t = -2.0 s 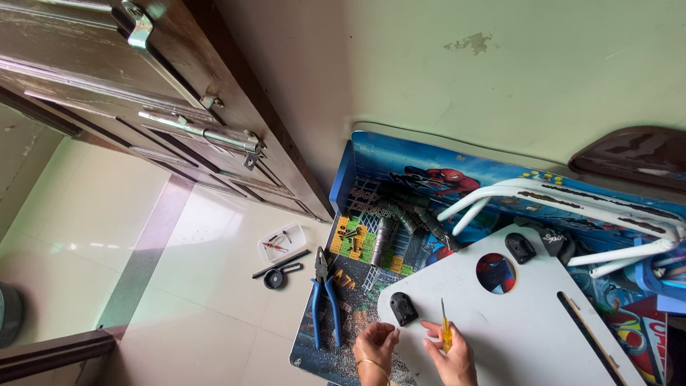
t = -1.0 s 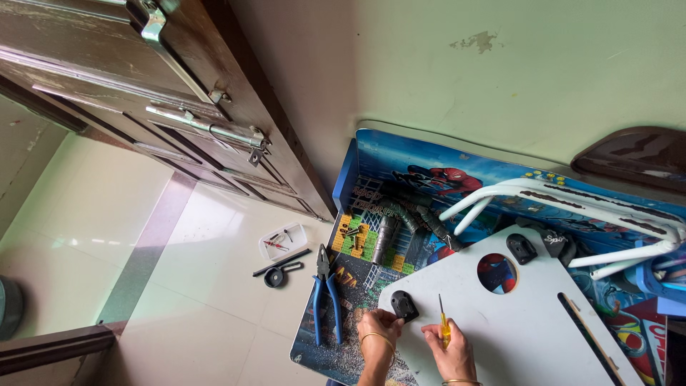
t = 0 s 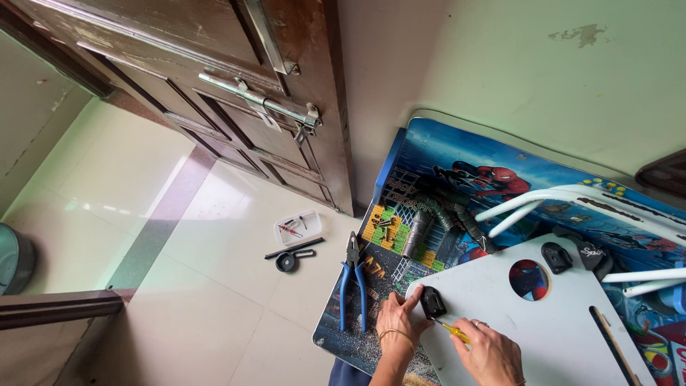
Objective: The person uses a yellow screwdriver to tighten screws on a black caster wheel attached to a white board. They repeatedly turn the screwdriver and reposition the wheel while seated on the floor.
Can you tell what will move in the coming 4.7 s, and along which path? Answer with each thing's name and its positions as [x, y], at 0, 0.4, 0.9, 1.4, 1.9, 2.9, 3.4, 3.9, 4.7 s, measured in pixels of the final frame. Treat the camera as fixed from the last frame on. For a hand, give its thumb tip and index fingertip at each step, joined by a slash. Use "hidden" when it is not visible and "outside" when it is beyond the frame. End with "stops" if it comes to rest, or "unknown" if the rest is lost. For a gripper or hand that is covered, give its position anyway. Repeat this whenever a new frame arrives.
yellow screwdriver: [456, 331] [451, 327] [442, 320] [439, 318] [446, 323] [439, 323] [444, 319] [447, 324] [441, 317]
left hand: [430, 328]/[420, 287] [428, 327]/[420, 288] [427, 328]/[421, 287] [426, 328]/[420, 288] [425, 325]/[412, 289] [437, 310]/[441, 321] [436, 314]/[446, 324] stops
right hand: [453, 338]/[458, 325] [450, 334]/[457, 325] [447, 330]/[450, 322] [451, 323]/[446, 310] [446, 327]/[457, 321] [458, 337]/[450, 320] [450, 318]/[469, 324] [455, 327]/[466, 334] [459, 329]/[456, 320]

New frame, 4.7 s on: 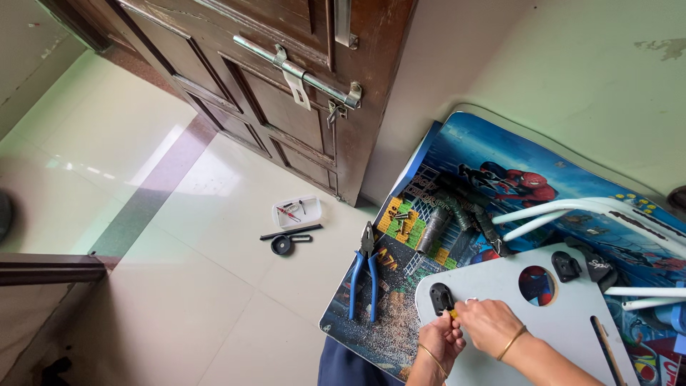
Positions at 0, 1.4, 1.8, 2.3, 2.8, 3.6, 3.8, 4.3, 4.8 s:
left hand: [445, 312]/[454, 321] [440, 352]/[415, 287] [439, 356]/[416, 287] [439, 355]/[416, 287] [437, 353]/[428, 291] stops
right hand: [469, 326]/[467, 317] [453, 317]/[463, 327] [463, 328]/[458, 321] [458, 321]/[465, 314] [455, 328]/[460, 326] [451, 325]/[454, 325] [453, 311]/[467, 316] [460, 331]/[458, 319] [457, 319]/[461, 317]

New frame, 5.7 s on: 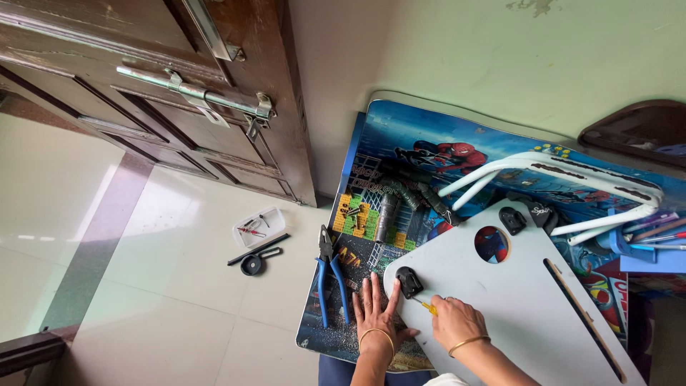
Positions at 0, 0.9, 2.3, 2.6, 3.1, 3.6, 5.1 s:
left hand: [417, 336]/[396, 278] [418, 335]/[397, 278] [416, 333]/[396, 276] [416, 333]/[396, 275] [417, 331]/[396, 276] [415, 332]/[395, 276] [370, 219]/[369, 219]
right hand: [433, 316]/[438, 309] [431, 309]/[432, 308] [421, 296]/[439, 290] [434, 303]/[431, 296] [426, 310]/[431, 306] [415, 303]/[416, 299] [442, 309]/[437, 309]

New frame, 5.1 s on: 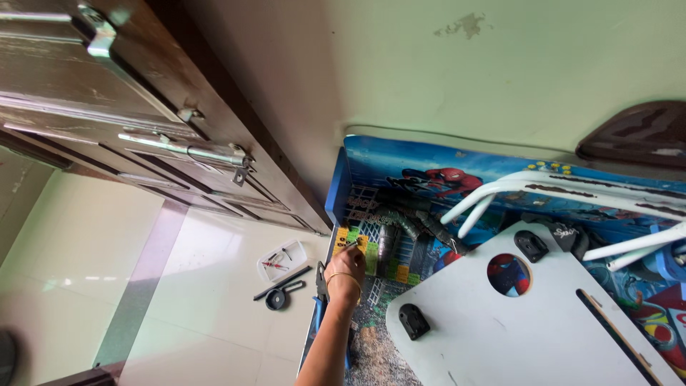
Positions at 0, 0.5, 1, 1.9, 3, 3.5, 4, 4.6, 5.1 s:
yellow screwdriver: hidden [452, 353] [440, 329] [435, 319] [437, 315] [457, 343] [447, 339] [450, 320] [431, 319]
small metal screw: [355, 244] [437, 356] hidden hidden hidden hidden hidden hidden hidden
left hand: [362, 256]/[361, 257] [438, 356]/[439, 365] [417, 346]/[416, 351] [408, 363]/[386, 317] [405, 365]/[385, 317] [405, 365]/[386, 315] [404, 363]/[386, 314] [403, 364]/[385, 314] [398, 366]/[382, 317]
right hand: [452, 354]/[448, 353] [443, 363]/[440, 357] [431, 339]/[434, 338] [427, 331]/[435, 333] [425, 332]/[434, 330] [461, 355]/[460, 337] [453, 351]/[455, 338] [445, 337]/[454, 331] [422, 329]/[430, 324]

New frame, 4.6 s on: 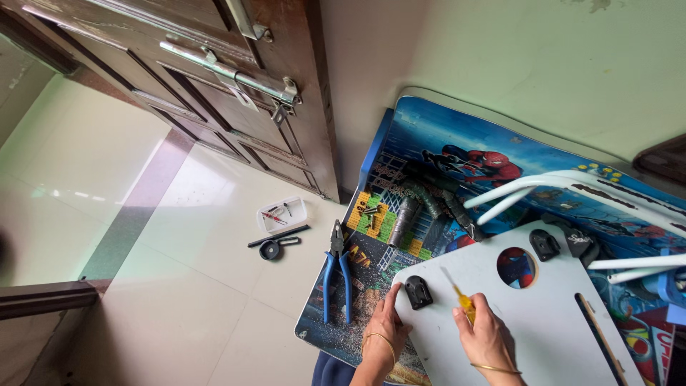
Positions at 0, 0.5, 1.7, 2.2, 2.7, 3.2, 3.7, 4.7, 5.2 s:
yellow screwdriver: [463, 300] [441, 297] [445, 269] [412, 269] [446, 264] [441, 268] [412, 265] [455, 284] [448, 283]
left hand: [407, 332]/[399, 284] [401, 333]/[395, 285] [398, 328]/[388, 284] [400, 323]/[385, 283] [417, 318]/[406, 277] [422, 321]/[408, 284] [422, 325]/[399, 280] [393, 292]/[393, 287] [407, 294]/[410, 288]
right hand: [456, 314]/[465, 310] [430, 304]/[438, 300] [421, 282]/[427, 276] [409, 283]/[412, 271] [419, 283]/[433, 279] [418, 288]/[435, 284] [412, 287]/[413, 268] [436, 290]/[454, 303] [435, 287]/[438, 285]

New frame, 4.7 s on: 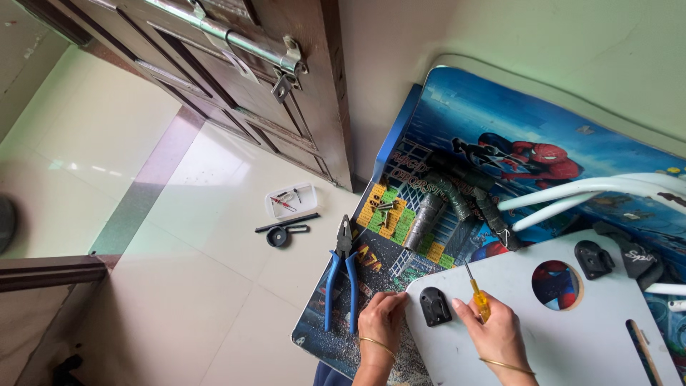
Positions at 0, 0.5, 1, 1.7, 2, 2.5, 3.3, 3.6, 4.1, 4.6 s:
yellow screwdriver: [479, 297] [471, 296] [475, 309] [476, 312] [470, 301] [461, 291] [448, 312] [440, 309] [433, 306] [432, 308]
left hand: [405, 302]/[405, 296] [421, 307]/[426, 300] [416, 304]/[422, 297] [422, 303]/[428, 297] [420, 305]/[424, 289] [423, 306]/[410, 276] [418, 303]/[412, 286] [417, 304]/[411, 285] stops
right hand: [455, 303]/[476, 319] [455, 301]/[459, 298] [462, 315]/[465, 312] [464, 314]/[466, 315] [454, 305]/[460, 303] [449, 293]/[456, 289] [452, 322]/[448, 305] [448, 321]/[447, 308] [439, 315]/[444, 305] [438, 319]/[442, 306]

